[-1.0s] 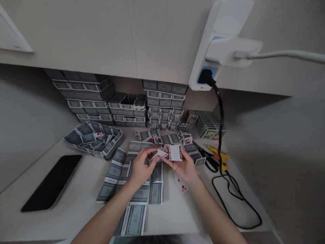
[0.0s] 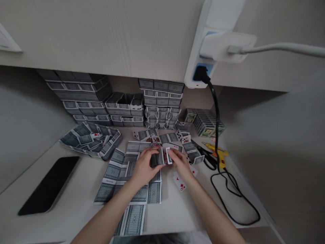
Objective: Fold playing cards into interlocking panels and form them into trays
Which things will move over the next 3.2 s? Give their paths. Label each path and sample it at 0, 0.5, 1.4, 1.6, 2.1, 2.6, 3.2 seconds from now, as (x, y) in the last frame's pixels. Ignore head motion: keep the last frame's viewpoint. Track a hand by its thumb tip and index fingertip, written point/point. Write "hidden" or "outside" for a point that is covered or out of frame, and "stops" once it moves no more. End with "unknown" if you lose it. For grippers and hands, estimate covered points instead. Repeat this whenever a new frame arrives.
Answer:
left hand: (162, 164)/(160, 153) (163, 165)/(162, 149) (163, 166)/(161, 152) (163, 167)/(163, 153) (160, 160)/(164, 154) (159, 162)/(156, 146) (156, 161)/(158, 147)
right hand: (170, 152)/(167, 149) (167, 154)/(165, 150) (164, 157)/(161, 153) (163, 160)/(160, 156) (162, 168)/(164, 149) (168, 153)/(166, 147) (165, 157)/(165, 155)

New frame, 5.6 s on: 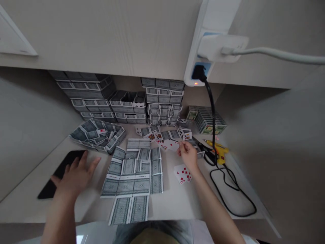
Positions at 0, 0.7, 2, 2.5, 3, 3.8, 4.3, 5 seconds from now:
ten of clubs paired with a red playing card: (171, 145) (171, 145) (164, 142) (163, 150) (164, 148) (164, 151) (166, 152) (163, 155)
right hand: (180, 144)/(179, 145) (173, 151)/(175, 140) (175, 145)/(172, 144) (168, 153)/(167, 154) (169, 151)/(167, 151) (167, 151)/(167, 152) (169, 149)/(169, 150) (164, 153)/(166, 152)

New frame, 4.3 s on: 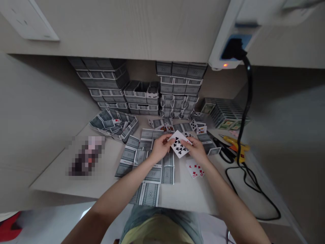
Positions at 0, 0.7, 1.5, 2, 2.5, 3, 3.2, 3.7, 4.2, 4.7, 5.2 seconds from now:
left hand: (175, 139)/(174, 139) (171, 138)/(169, 134) (172, 138)/(171, 144) (173, 141)/(172, 139) (173, 140)/(173, 138) (173, 140)/(173, 139) (173, 140)/(173, 138) (173, 140)/(173, 138) (172, 139)/(172, 140) (172, 139)/(173, 144) (174, 140)/(174, 142)

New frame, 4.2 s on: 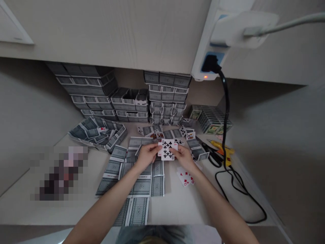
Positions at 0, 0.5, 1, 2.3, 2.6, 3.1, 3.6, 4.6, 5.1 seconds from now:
left hand: (162, 147)/(162, 148) (162, 147)/(164, 152) (164, 149)/(165, 150) (163, 147)/(163, 150) (163, 151)/(165, 150) (165, 152)/(163, 152) (164, 150)/(160, 155) stops
right hand: (171, 149)/(170, 148) (172, 149)/(171, 148) (170, 151)/(170, 152) (169, 151)/(168, 148) (171, 150)/(170, 147) (170, 151)/(169, 149) (168, 152)/(166, 149) (166, 156)/(164, 149) (165, 156)/(163, 152)

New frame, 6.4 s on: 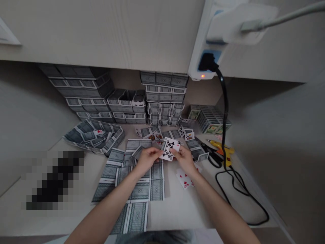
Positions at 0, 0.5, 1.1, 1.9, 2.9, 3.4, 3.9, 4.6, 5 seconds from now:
ten of clubs paired with a red playing card: (170, 149) (168, 152) (166, 154) (164, 155) (164, 154) (164, 152) (165, 154) (166, 158) (166, 155)
left hand: (163, 151)/(162, 155) (162, 152)/(158, 160) (162, 153)/(158, 162) (160, 150)/(154, 160) (161, 151)/(155, 160) (160, 151)/(154, 160) (165, 157)/(161, 165) (165, 158)/(164, 163) (163, 156)/(163, 159)
right hand: (171, 150)/(170, 148) (168, 152)/(167, 150) (165, 156)/(164, 151) (165, 155)/(163, 154) (165, 154)/(164, 155) (170, 152)/(165, 150) (169, 153)/(167, 156) (170, 152)/(169, 156) (170, 152)/(167, 152)

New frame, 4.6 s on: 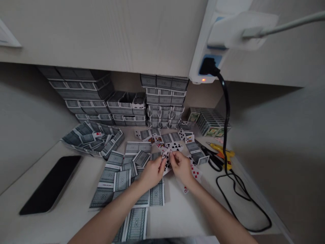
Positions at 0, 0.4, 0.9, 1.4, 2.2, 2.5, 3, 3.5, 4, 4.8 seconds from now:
ten of clubs paired with a red playing card: (166, 162) (166, 158) (165, 157) (165, 157) (164, 160) (163, 160) (164, 161) (163, 163) (162, 165) (163, 170)
left hand: (165, 162)/(164, 167) (163, 159)/(163, 162) (164, 160)/(165, 162) (163, 154)/(162, 161) (162, 156)/(163, 152) (159, 154)/(160, 152) (160, 155)/(161, 154) (159, 155)/(160, 155) (157, 156)/(159, 156) (159, 158)/(163, 161)
right hand: (171, 155)/(169, 159) (170, 155)/(167, 155) (168, 160)/(165, 161) (172, 151)/(166, 159) (169, 156)/(165, 152) (169, 156)/(165, 153) (171, 155)/(169, 152) (169, 156)/(168, 154) (169, 157)/(168, 158) (167, 158)/(164, 164)

